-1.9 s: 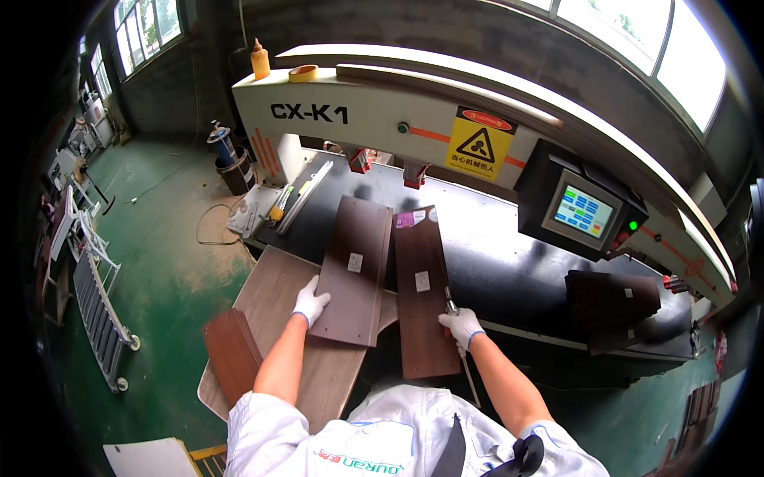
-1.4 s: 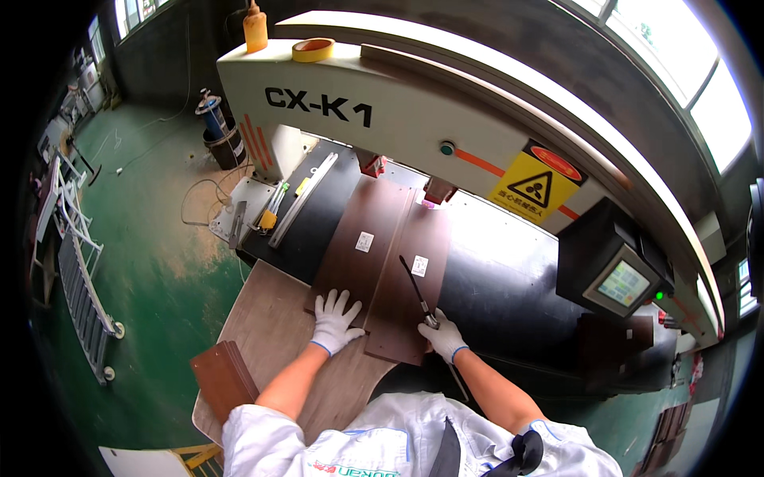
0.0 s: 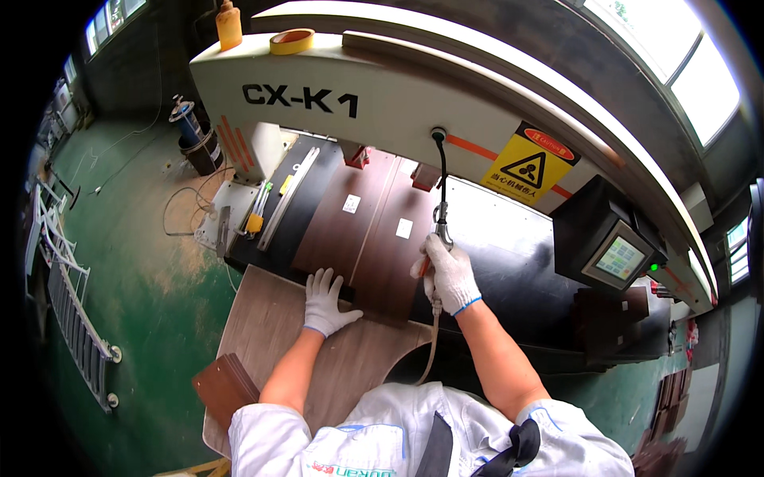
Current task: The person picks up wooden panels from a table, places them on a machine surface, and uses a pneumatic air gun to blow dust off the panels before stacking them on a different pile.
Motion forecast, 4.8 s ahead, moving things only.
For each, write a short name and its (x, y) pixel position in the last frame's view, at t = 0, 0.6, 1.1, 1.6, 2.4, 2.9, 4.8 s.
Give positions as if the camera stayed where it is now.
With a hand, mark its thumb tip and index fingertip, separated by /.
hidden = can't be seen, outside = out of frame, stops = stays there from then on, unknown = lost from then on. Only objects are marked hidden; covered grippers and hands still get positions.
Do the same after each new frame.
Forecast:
pneumatic air gun: (442, 223) (444, 363) (461, 359) (500, 345) (493, 306) (492, 306) (464, 361)
right hand: (432, 238)/(426, 255) (452, 377)/(463, 375) (461, 371)/(468, 376) (490, 349)/(487, 363) (489, 314)/(479, 325) (489, 314)/(479, 326) (461, 367)/(466, 371)

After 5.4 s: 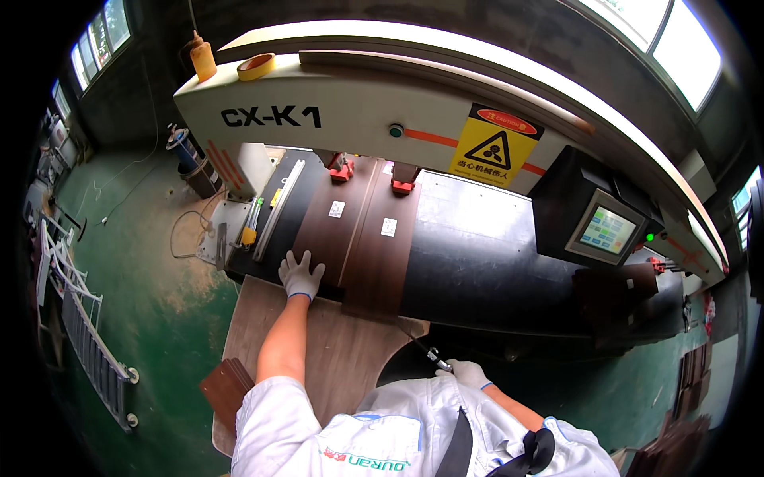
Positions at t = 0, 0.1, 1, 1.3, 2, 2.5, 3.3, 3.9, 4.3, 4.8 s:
brown wooden panel with white label: (332, 219) (332, 219) (336, 224) (333, 223) (392, 330) (401, 322) (402, 240) (392, 234) stops
brown wooden panel with purple sticker: (383, 240) (383, 240) (383, 240) (383, 240) (401, 254) (368, 239) (330, 231) (322, 228) (324, 228) (325, 235)
pneumatic air gun: (434, 358) (435, 358) (435, 280) (446, 272) (449, 242) (423, 319) (412, 263) (419, 245) (409, 212) (446, 291)
left hand: (321, 267)/(306, 252) (322, 267)/(306, 252) (323, 260)/(303, 245) (322, 270)/(300, 253) (471, 333)/(471, 326) (346, 274)/(327, 255) (348, 318)/(329, 285) (342, 314)/(323, 280) stops
right hand: (438, 372)/(447, 370) (438, 372)/(447, 369) (431, 298)/(437, 303) (446, 291)/(453, 287) (455, 260)/(462, 256) (419, 336)/(416, 348) (411, 287)/(429, 269) (408, 261)/(418, 268) (398, 229)/(398, 249) (445, 309)/(453, 313)

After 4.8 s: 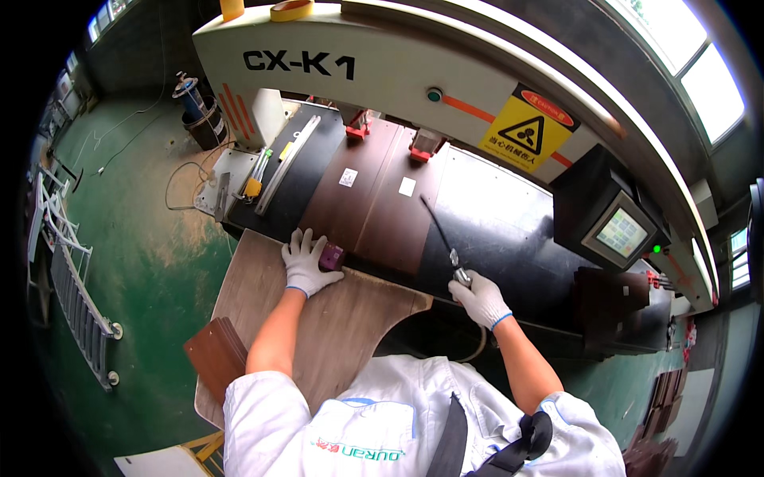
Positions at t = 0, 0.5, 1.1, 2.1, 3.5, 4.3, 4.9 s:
brown wooden panel with purple sticker: (343, 192) (348, 193) (379, 195) (393, 199) (393, 199) (393, 199) (364, 196)
pneumatic air gun: (457, 267) (459, 346) (449, 375) (428, 388) (435, 395) (431, 389) (439, 385)
left hand: (340, 277)/(323, 239) (337, 277)/(320, 238) (362, 263)/(351, 218) (375, 252)/(378, 210) (382, 259)/(386, 216) (382, 264)/(383, 218) (347, 226)/(305, 212)
right hand: (454, 285)/(461, 291) (461, 359)/(470, 361) (449, 385)/(449, 389) (425, 402)/(425, 401) (434, 406)/(438, 411) (433, 400)/(436, 400) (437, 396)/(438, 398)

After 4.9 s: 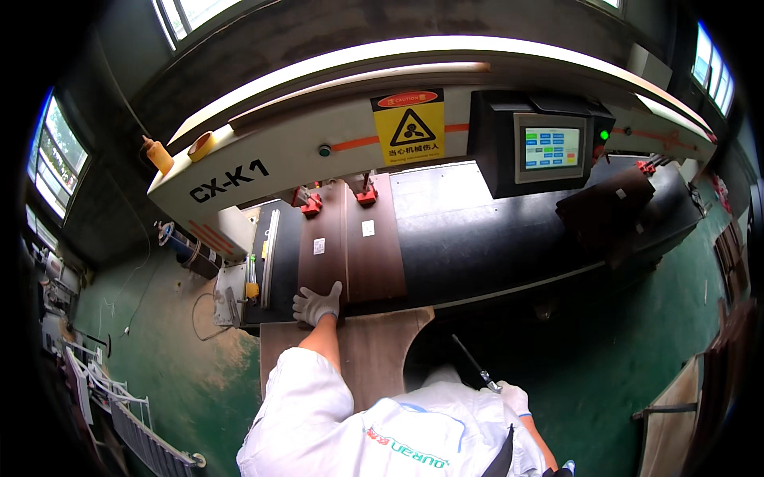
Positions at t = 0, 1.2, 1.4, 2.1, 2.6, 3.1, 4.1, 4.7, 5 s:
brown wooden panel with white label: (371, 238) (371, 238) (369, 244) (444, 286) (443, 325) (384, 435) outside stops
brown wooden panel with purple sticker: (321, 255) (317, 251) (315, 253) (415, 339) (382, 435) outside outside stops
pneumatic air gun: (488, 380) (458, 279) (401, 268) (492, 283) (483, 314) (439, 416) hidden outside outside
left hand: (338, 286)/(300, 291) (336, 287)/(299, 292) (336, 290)/(299, 295) (437, 373)/(434, 374) (384, 450)/(394, 457) outside outside outside outside
right hand: (490, 391)/(495, 392) (456, 293)/(468, 300) (404, 281)/(415, 284) (495, 295)/(501, 301) (488, 333)/(485, 332) (451, 431)/(446, 427) (433, 442)/(442, 436) outside outside

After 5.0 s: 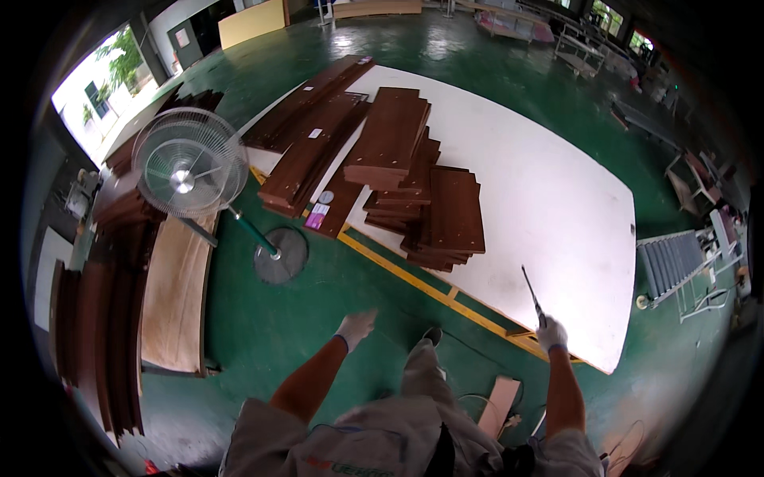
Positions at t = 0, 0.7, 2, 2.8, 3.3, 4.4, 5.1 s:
pneumatic air gun: (541, 316) (527, 274) (527, 274) (527, 274) (527, 274) hidden hidden
stack of short brown panels: (455, 211) (447, 218) (478, 440) outside outside outside outside
left hand: (376, 327)/(374, 314) (411, 252)/(416, 260) (466, 384)/(471, 398) outside outside outside outside
right hand: (537, 326)/(541, 324) (463, 250)/(451, 245) (480, 470)/(479, 458) outside outside unknown

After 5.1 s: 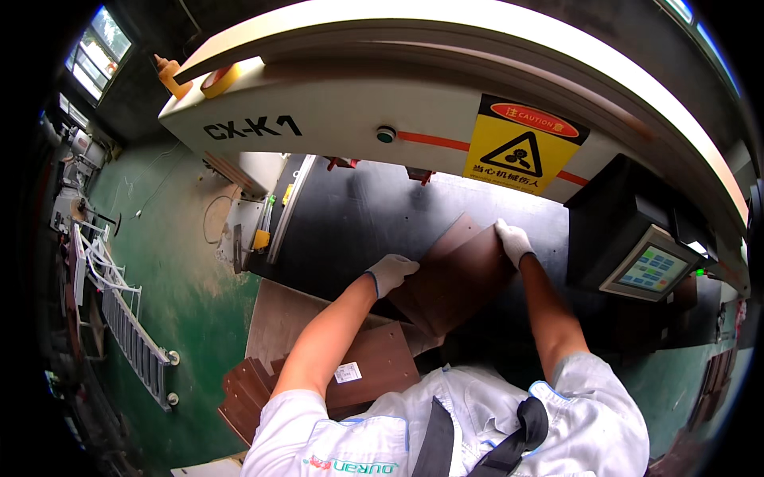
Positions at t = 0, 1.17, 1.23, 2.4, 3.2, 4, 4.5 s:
short brown panel: (466, 284) (414, 192) (414, 191) (413, 189) hidden hidden hidden
short brown panel: (439, 248) (374, 184) (375, 181) (348, 187) hidden hidden hidden
long dark brown panel: (657, 301) (657, 301) (657, 301) (657, 301) (663, 305) (668, 299) (671, 320)
left hand: (417, 266)/(418, 271) (355, 221)/(368, 204) (353, 219)/(368, 202) (398, 178)/(395, 170) (600, 301)/(595, 296) (586, 297)/(574, 301) (574, 328)/(562, 326)
right hand: (496, 223)/(497, 237) (419, 239)/(420, 207) (418, 235)/(420, 203) (541, 380)/(545, 378) (625, 356)/(615, 359) (682, 287)/(672, 291) (690, 304)/(683, 300)

